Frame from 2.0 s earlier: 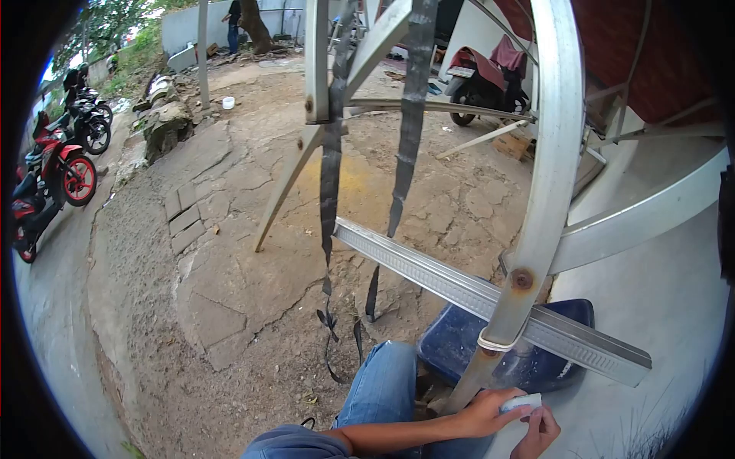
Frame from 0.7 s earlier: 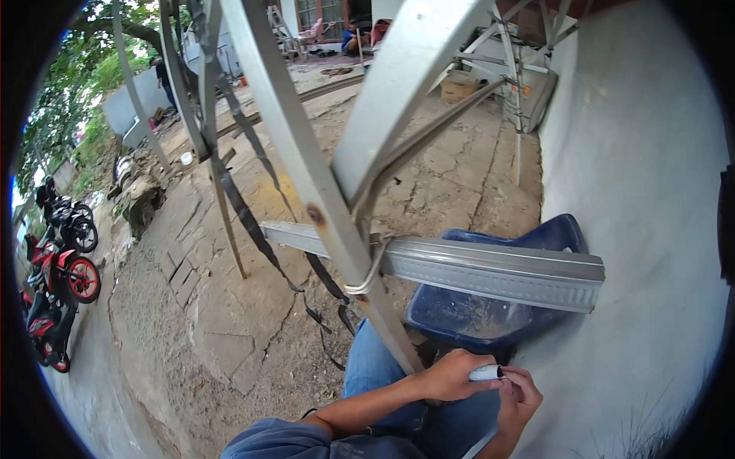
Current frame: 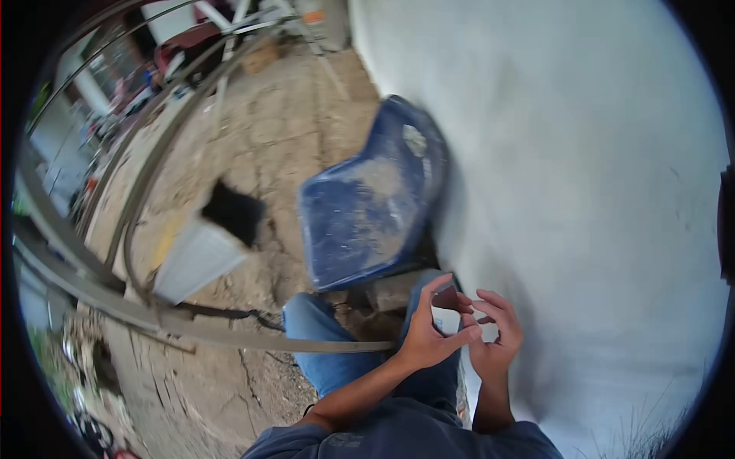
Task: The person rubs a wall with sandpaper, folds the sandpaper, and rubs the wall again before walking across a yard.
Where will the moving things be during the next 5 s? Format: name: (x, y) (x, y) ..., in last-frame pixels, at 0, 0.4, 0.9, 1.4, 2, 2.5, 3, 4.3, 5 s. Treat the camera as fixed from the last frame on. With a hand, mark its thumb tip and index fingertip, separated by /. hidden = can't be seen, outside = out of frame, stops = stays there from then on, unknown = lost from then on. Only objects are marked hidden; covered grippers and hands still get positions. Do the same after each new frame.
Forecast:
folded sandpaper piece: (446, 310) (471, 218) (508, 150) (495, 173) (472, 213) (447, 183) (453, 244) (493, 292) (561, 311)
left hand: (479, 330)/(458, 280) (490, 223)/(467, 190) (514, 160)/(493, 137) (500, 191)/(485, 167) (472, 226)/(467, 207) (452, 191)/(448, 182) (437, 242)/(449, 251) (404, 263)/(414, 271) (350, 257)/(366, 254)
right hand: (467, 318)/(479, 302) (548, 400)/(553, 396) (532, 383)/(536, 383) (533, 379)/(536, 379) (532, 369)/(529, 374) (528, 366)/(533, 364) (533, 379)/(538, 371) (494, 294)/(491, 272) (542, 350)/(539, 307)

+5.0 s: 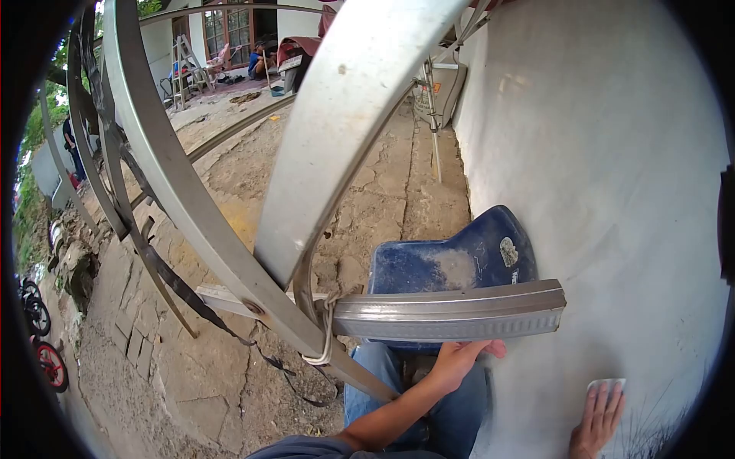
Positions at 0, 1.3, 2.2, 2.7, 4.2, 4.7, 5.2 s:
folded sandpaper piece: (606, 390) (627, 372) (655, 327) (640, 341) (558, 361) (528, 370) (505, 374)
left hand: (487, 336)/(498, 337) (472, 328)/(477, 345) (474, 335)/(479, 332) (475, 337)/(482, 333) (475, 330)/(480, 340) (478, 333)/(482, 347) (485, 336)/(486, 352)
right hand: (588, 416)/(598, 386) (607, 403)/(621, 375) (645, 358)/(653, 324) (630, 372)/(637, 338) (543, 384)/(554, 362) unknown

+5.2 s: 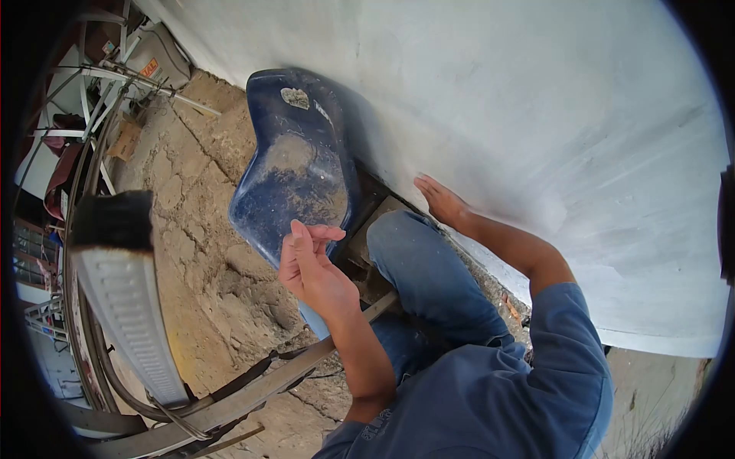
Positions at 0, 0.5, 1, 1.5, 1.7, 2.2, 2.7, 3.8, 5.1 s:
folded sandpaper piece: (424, 180) (426, 197) (433, 208) (409, 193) (400, 187) (403, 187) (405, 187) hidden hidden
left hand: (293, 228)/(321, 235) (292, 233)/(322, 236) (297, 224)/(325, 229) (251, 288)/(277, 290) (254, 287)/(279, 290) (253, 324)/(278, 321) (251, 324)/(274, 323) (259, 316)/(284, 317) (264, 302)/(290, 303)
right hand: (434, 206)/(428, 189) (437, 223)/(432, 208) (439, 230)/(434, 215) (429, 235)/(417, 228) (401, 206)/(392, 192) (440, 236)/(432, 223) (400, 207)/(386, 198) (429, 215)/(422, 201) (498, 287)/(499, 288)

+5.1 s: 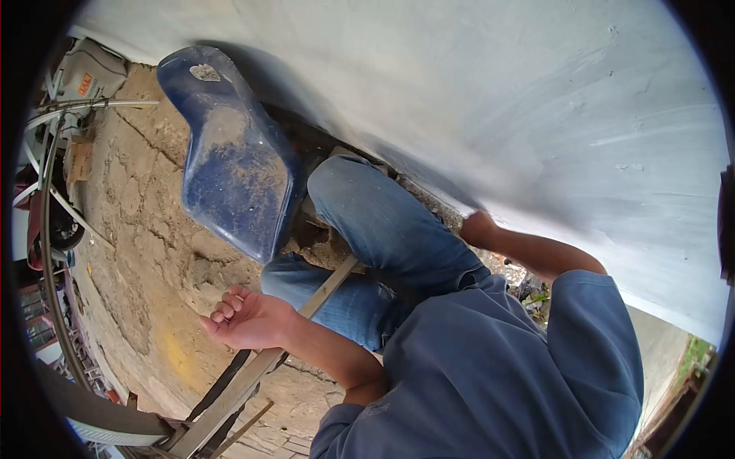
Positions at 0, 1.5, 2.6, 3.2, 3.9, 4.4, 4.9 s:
folded sandpaper piece: hidden (288, 245) (279, 219) (262, 45) (281, 16) (246, 21) (325, 84)
left hand: (200, 322)/(222, 319) (209, 280)/(223, 268) (266, 214)/(278, 198) (277, 19)/(238, 38) (333, 29)/(280, 12) (262, 40)/(252, 27) (330, 93)/(319, 85)
right hand: (470, 237)/(471, 237) (295, 223)/(282, 225) (332, 199)/(320, 173) (541, 175)/(546, 149) (517, 150)/(506, 125) (515, 143)/(513, 122) (516, 152)/(509, 148)

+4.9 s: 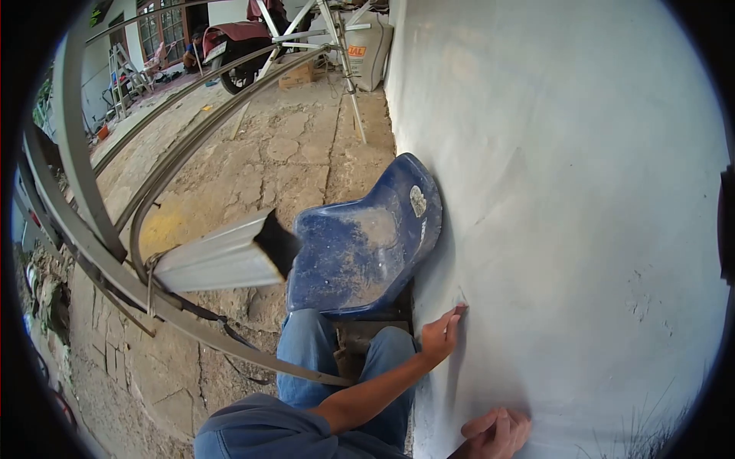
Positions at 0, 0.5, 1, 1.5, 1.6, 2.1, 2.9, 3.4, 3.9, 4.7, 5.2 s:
folded sandpaper piece: (459, 306) (464, 330) (426, 338) (297, 347) (155, 371) hidden hidden hidden hidden (53, 128) (72, 97)
left hand: (455, 313)/(457, 303) (461, 331)/(463, 326) unknown

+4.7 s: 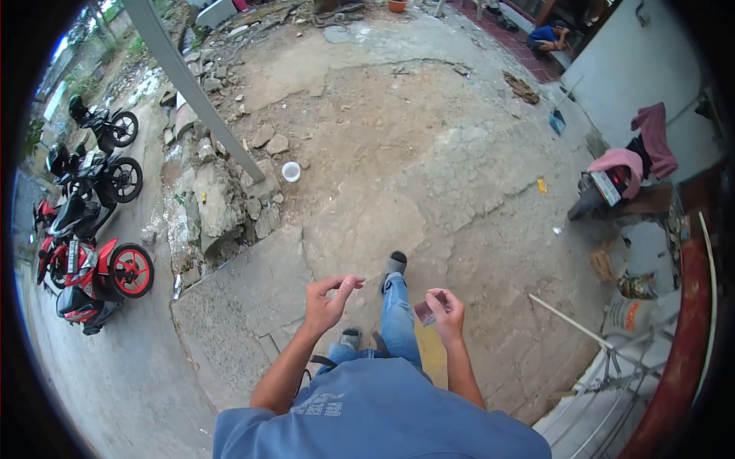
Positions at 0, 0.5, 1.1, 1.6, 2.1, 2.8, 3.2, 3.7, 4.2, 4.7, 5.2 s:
folded sandpaper piece: (427, 311) (474, 98) (474, 56) (458, 7) outside outside outside outside outside outside outside
left hand: (353, 280)/(359, 280) (336, 133)/(346, 139) (398, 6)/(400, 11) outside outside outside outside outside outside stops
right hand: (429, 297)/(430, 293) (472, 88)/(473, 90) (476, 50)/(475, 52) (458, 4)/(458, 7) outside outside outside outside outside outside outside

